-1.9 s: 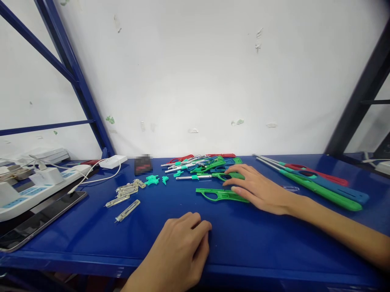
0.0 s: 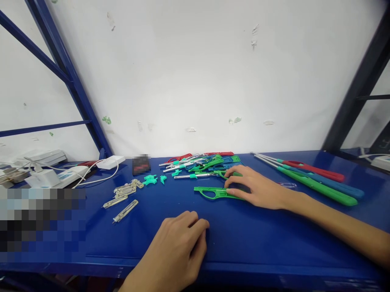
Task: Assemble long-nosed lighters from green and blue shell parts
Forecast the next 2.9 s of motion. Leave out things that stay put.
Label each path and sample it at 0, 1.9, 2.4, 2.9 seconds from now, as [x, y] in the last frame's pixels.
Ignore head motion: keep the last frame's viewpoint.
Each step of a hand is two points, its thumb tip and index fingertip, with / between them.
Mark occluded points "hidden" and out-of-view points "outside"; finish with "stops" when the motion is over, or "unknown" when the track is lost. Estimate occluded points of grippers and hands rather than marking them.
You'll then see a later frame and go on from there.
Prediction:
metal nozzle tube with teal collar and wires: hidden hidden [200, 155] [208, 174]
right hand: [228, 195]/[222, 184] [228, 189]/[223, 178] [231, 173]/[229, 160] [227, 183]/[224, 171]

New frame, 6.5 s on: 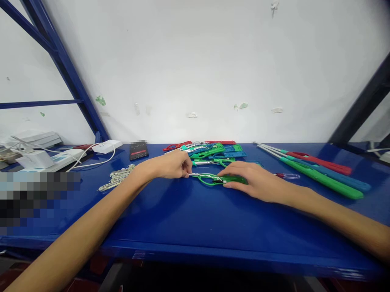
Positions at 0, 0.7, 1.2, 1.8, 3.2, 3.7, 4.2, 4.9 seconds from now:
green lighter shell half: [221, 180] [222, 186] [225, 199] [224, 199] [225, 200] [222, 200] stops
metal nozzle tube with teal collar and wires: [191, 174] [191, 182] [183, 191] stops
left hand: [193, 179]/[194, 172] [204, 183]/[200, 182] [210, 196]/[205, 195] [213, 195]/[205, 196] [218, 194]/[207, 196] [159, 165]/[160, 169] [123, 186]/[123, 188] [165, 175]/[166, 165]
right hand: [222, 187]/[218, 178] [223, 192]/[219, 184] [225, 199]/[227, 200] [223, 200]/[226, 200] [221, 194]/[224, 199] [219, 200]/[225, 200] [223, 195]/[226, 201] [223, 197]/[226, 202]

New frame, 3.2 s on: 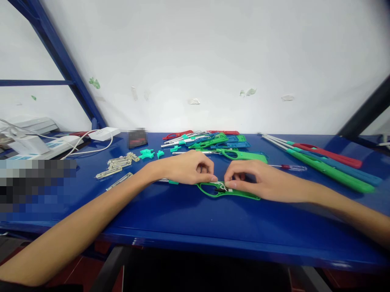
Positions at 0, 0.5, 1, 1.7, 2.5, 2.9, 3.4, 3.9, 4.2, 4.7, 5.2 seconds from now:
metal nozzle tube with teal collar and wires: [182, 182] [180, 181] [180, 182] [181, 181] [182, 180] [154, 176] [150, 174] [151, 175] [151, 175] [152, 175] [158, 176]
teal plastic trigger: [160, 153] [160, 153] [160, 153] [158, 154] [193, 158] [209, 181] [208, 183] [200, 174] [201, 178] [202, 185] [209, 183]
left hand: [219, 184]/[207, 185] [157, 152]/[158, 157] [119, 174]/[120, 176] [164, 164]/[165, 154] [200, 158]/[202, 162] [217, 177]/[216, 178] [211, 179]/[197, 183] [206, 181]/[205, 169] [210, 184]/[199, 184] [208, 181]/[205, 184] [210, 187]/[213, 181]

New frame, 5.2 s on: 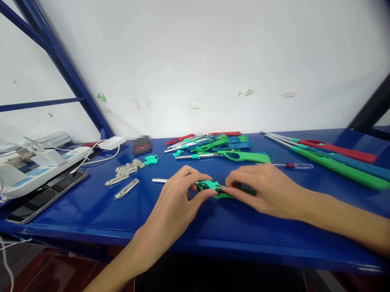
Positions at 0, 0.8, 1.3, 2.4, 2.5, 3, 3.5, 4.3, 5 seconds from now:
metal nozzle tube with teal collar and wires: [161, 181] [175, 179] [175, 182] [175, 185] [174, 185] [174, 186] [177, 185] [190, 183] [190, 186]
teal plastic trigger: [211, 186] [215, 191] [218, 189] [218, 191] [218, 191] [219, 192] [219, 190] [214, 187] [215, 187]
left hand: [212, 190]/[214, 183] [213, 193]/[219, 191] [216, 189]/[223, 188] [214, 189]/[224, 187] [215, 188]/[223, 186] [212, 191]/[227, 188] [215, 193]/[228, 185] [187, 182]/[197, 181] [189, 185]/[200, 186]

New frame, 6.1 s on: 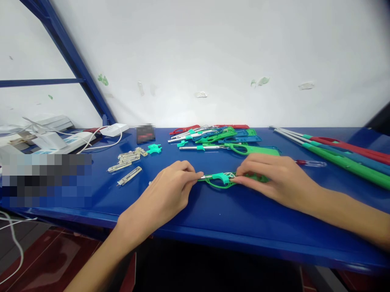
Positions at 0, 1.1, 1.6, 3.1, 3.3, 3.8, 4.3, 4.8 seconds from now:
metal nozzle tube with teal collar and wires: [200, 178] [165, 180] [165, 180] [168, 182] [168, 182] [167, 186] stops
teal plastic trigger: [221, 178] [221, 179] [222, 180] [225, 182] [226, 183] stops
left hand: [194, 176]/[205, 179] [208, 178]/[210, 179] [201, 177]/[206, 183] [206, 180]/[208, 184] [206, 181]/[211, 183] [207, 182]/[214, 184] [207, 182]/[208, 186] [206, 182]/[208, 187]
right hand: [235, 178]/[237, 180] [235, 180]/[237, 181] [235, 182]/[237, 181] [236, 184]/[237, 183] [236, 185]/[239, 184] [237, 186]/[239, 186] stops

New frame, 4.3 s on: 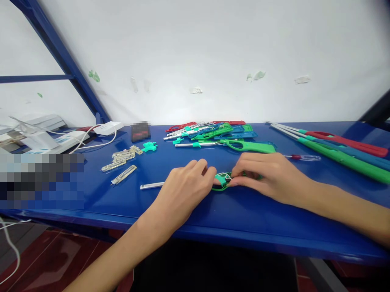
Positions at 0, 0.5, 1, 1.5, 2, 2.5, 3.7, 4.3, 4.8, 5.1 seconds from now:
left hand: [202, 179]/[203, 184] [201, 179]/[204, 184] [202, 179]/[205, 184] [206, 181]/[203, 185] [206, 179]/[207, 182] [204, 177]/[209, 183] [198, 176]/[207, 182] [218, 184]/[213, 182] stops
right hand: [229, 181]/[233, 181] [230, 182]/[233, 184] [228, 185]/[235, 186] [228, 185]/[232, 184] [224, 188]/[217, 178] [221, 185]/[219, 181] [222, 186]/[219, 182] [222, 189]/[220, 184] [227, 179]/[219, 180] [227, 181]/[220, 180]

